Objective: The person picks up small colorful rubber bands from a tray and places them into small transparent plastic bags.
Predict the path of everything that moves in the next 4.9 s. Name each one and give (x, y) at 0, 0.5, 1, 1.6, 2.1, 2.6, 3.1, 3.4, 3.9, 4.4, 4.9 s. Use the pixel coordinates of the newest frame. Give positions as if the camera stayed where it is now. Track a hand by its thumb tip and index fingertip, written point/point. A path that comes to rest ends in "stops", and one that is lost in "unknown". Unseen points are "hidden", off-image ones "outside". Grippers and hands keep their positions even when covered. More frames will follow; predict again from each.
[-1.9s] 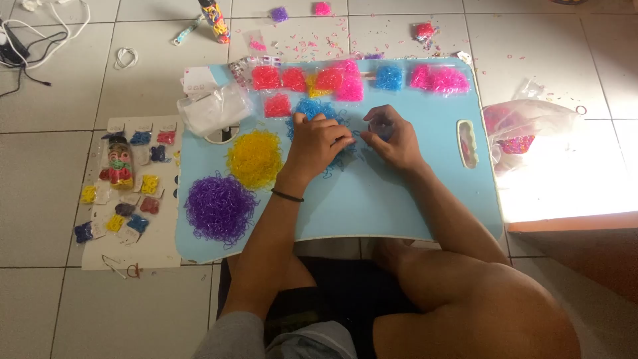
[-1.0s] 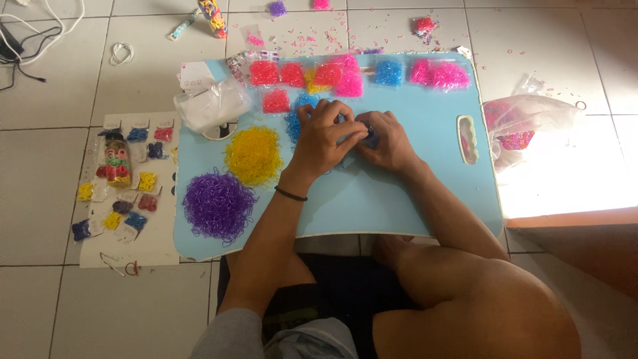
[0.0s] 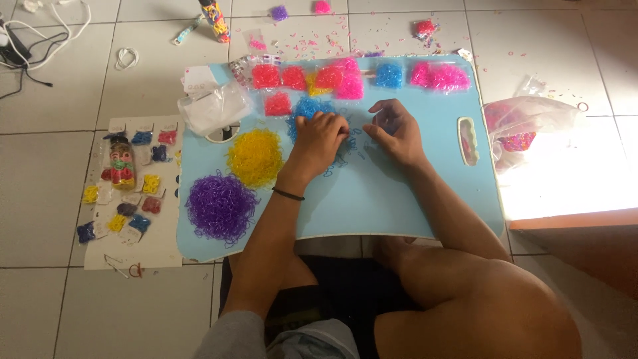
small clear plastic bag of blue rubber bands: (387, 122) (384, 125) (370, 139) (373, 138) (375, 136) (379, 132) stops
left hand: (344, 133)/(346, 132) (353, 129)/(355, 130) (370, 131)/(368, 130) (368, 129)/(371, 127) (371, 129)/(374, 126) (393, 313)/(420, 249) (477, 329)/(473, 280) (405, 317)/(405, 291) (348, 161)/(355, 154) (340, 153)/(335, 154) (346, 132)/(350, 124)
right hand: (365, 128)/(370, 114) (361, 133)/(368, 117) (352, 142)/(357, 130) (357, 142)/(358, 125) (355, 141)/(358, 123) (361, 140)/(363, 123) (363, 135)/(363, 121) stops

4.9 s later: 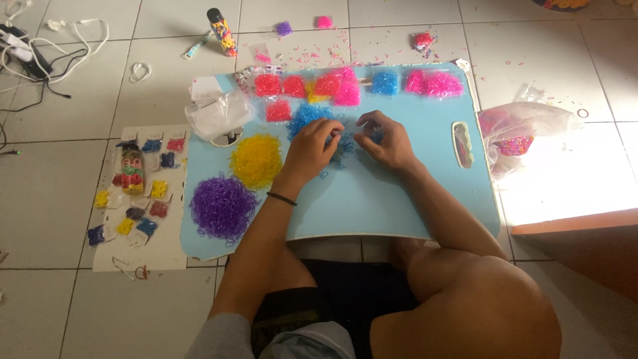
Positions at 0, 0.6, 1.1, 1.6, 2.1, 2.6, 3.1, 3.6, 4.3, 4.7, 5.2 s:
small clear plastic bag of blue rubber bands: (373, 134) (375, 132) (374, 130) (368, 136) (365, 141) (364, 140) (365, 140) (363, 140) (363, 133) (358, 128) (357, 128)
left hand: (339, 137)/(343, 130) (340, 136)/(342, 133) (340, 131)/(344, 129) (339, 124)/(343, 120) (357, 138)/(361, 136) (349, 131)/(357, 122) (356, 135)/(358, 129) (367, 151)/(360, 145) (371, 148)/(367, 129) (358, 134)/(354, 125) (358, 134)/(354, 124)
right hand: (357, 139)/(358, 126) (358, 137)/(359, 125) (357, 137)/(358, 125) (354, 141)/(353, 129) (348, 144)/(351, 130) (350, 144)/(353, 133) (348, 145)/(350, 133) (349, 146)/(350, 125) (367, 127)/(354, 119) (368, 134)/(370, 130) (365, 137)/(367, 131)

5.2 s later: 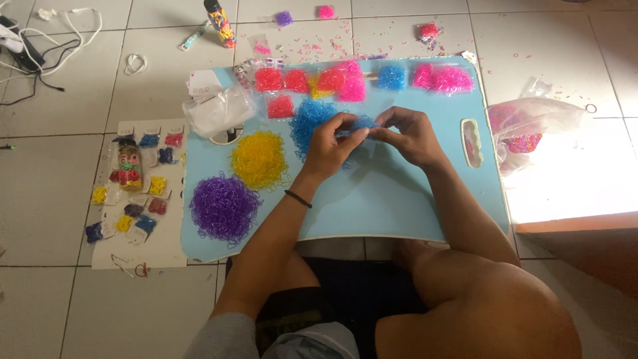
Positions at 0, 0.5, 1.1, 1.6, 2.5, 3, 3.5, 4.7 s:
small clear plastic bag of blue rubber bands: (364, 126) (373, 146) (372, 149) (374, 147) (370, 120) (372, 140) (368, 137) (363, 131)
left hand: (364, 132)/(360, 122) (374, 149)/(373, 134) (374, 149)/(374, 137) (373, 149)/(372, 136) (367, 136)/(361, 124) (366, 145)/(369, 130) (363, 142)/(363, 125) (359, 130)/(357, 122)
right hand: (371, 135)/(373, 129) (383, 147)/(378, 135) (378, 151)/(383, 150) (385, 144)/(378, 134) (378, 126)/(378, 125) (389, 142)/(391, 139) (399, 128)/(409, 81) (370, 138)/(371, 128)

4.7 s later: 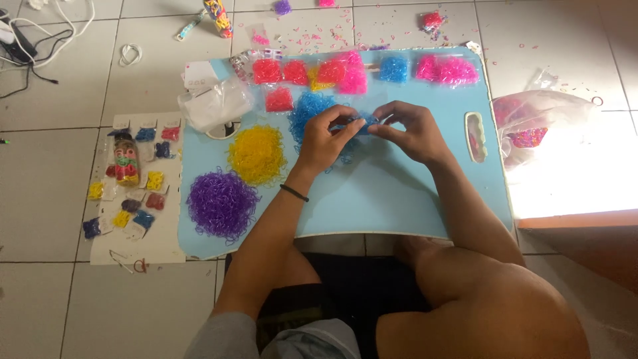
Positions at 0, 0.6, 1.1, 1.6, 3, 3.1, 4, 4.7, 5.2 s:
small clear plastic bag of blue rubber bands: (365, 123) (366, 118) (369, 137) (401, 115) (381, 130) (382, 131) (399, 115) (396, 117) (392, 118)
left hand: (361, 122)/(358, 114) (360, 127)/(357, 116) (378, 144)/(377, 133) (350, 152)/(346, 136) (367, 128)/(367, 128) (369, 131)/(368, 131) (358, 138)/(354, 129) (350, 128)/(355, 122) (351, 116)/(355, 112)
right hand: (372, 131)/(373, 120) (379, 123)/(380, 116) (373, 142)/(367, 134) (378, 123)/(385, 119) (358, 143)/(369, 123) (359, 143)/(371, 125) (370, 124)/(382, 117) (368, 127)/(381, 120) (365, 130)/(378, 122)

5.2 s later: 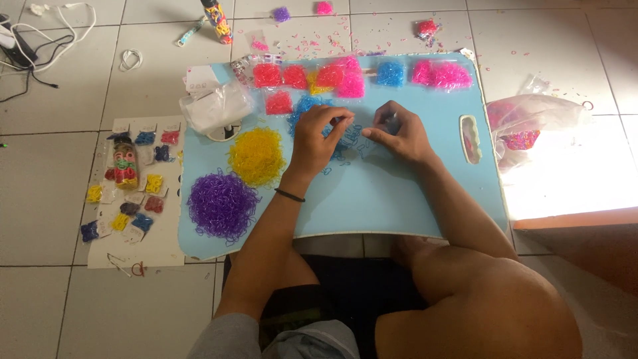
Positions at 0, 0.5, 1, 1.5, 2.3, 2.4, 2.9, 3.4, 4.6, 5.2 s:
small clear plastic bag of blue rubber bands: (389, 123) (378, 135) (379, 136) (389, 125) (392, 123) (392, 123) (391, 122) (391, 123) (380, 133) (380, 132)
left hand: (350, 120)/(354, 116) (366, 133)/(369, 131) (368, 136)/(373, 134) (356, 131)/(351, 117) (350, 132)/(353, 129) (349, 131)/(355, 128) (349, 127)/(351, 126) (350, 132)/(354, 127) (367, 133)/(368, 129) (366, 130)/(372, 129)
right hand: (363, 134)/(375, 126) (355, 150)/(368, 130) (357, 148)/(368, 133) (362, 137)/(376, 127) (364, 133)/(378, 126) (365, 133)/(377, 126) (364, 134)/(377, 127) (364, 135)/(376, 126) (359, 146)/(370, 130) (360, 145)/(370, 130)

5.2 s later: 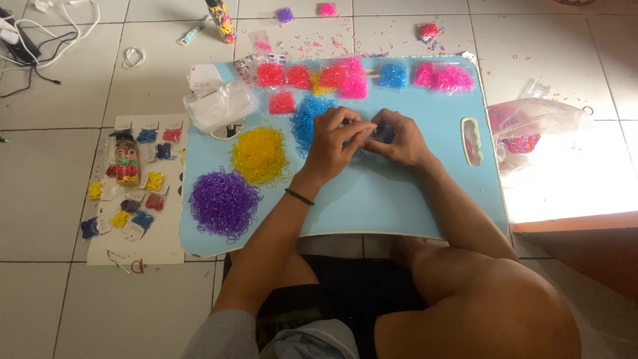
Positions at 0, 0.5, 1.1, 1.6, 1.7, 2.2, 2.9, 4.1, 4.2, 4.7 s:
small clear plastic bag of blue rubber bands: (383, 133) (389, 127) (397, 120) (398, 121) (397, 120) (396, 121) (387, 130) (398, 120) (392, 124) (383, 134)
left hand: (370, 130)/(376, 129) (360, 123)/(367, 119) (354, 144)/(353, 139) (355, 149)/(351, 138) (352, 142)/(351, 136) (358, 126)/(358, 127) (363, 123)/(366, 112) (363, 128)/(361, 125) (360, 123)/(362, 125) (375, 129)/(376, 123)
right hand: (362, 145)/(372, 131) (363, 141)/(376, 130) (372, 132)/(383, 125) (373, 131)/(381, 125) (373, 130)/(382, 124) (372, 132)/(382, 125) (364, 143)/(374, 132) (376, 123)/(380, 120) (367, 132)/(375, 125) (361, 144)/(370, 130)

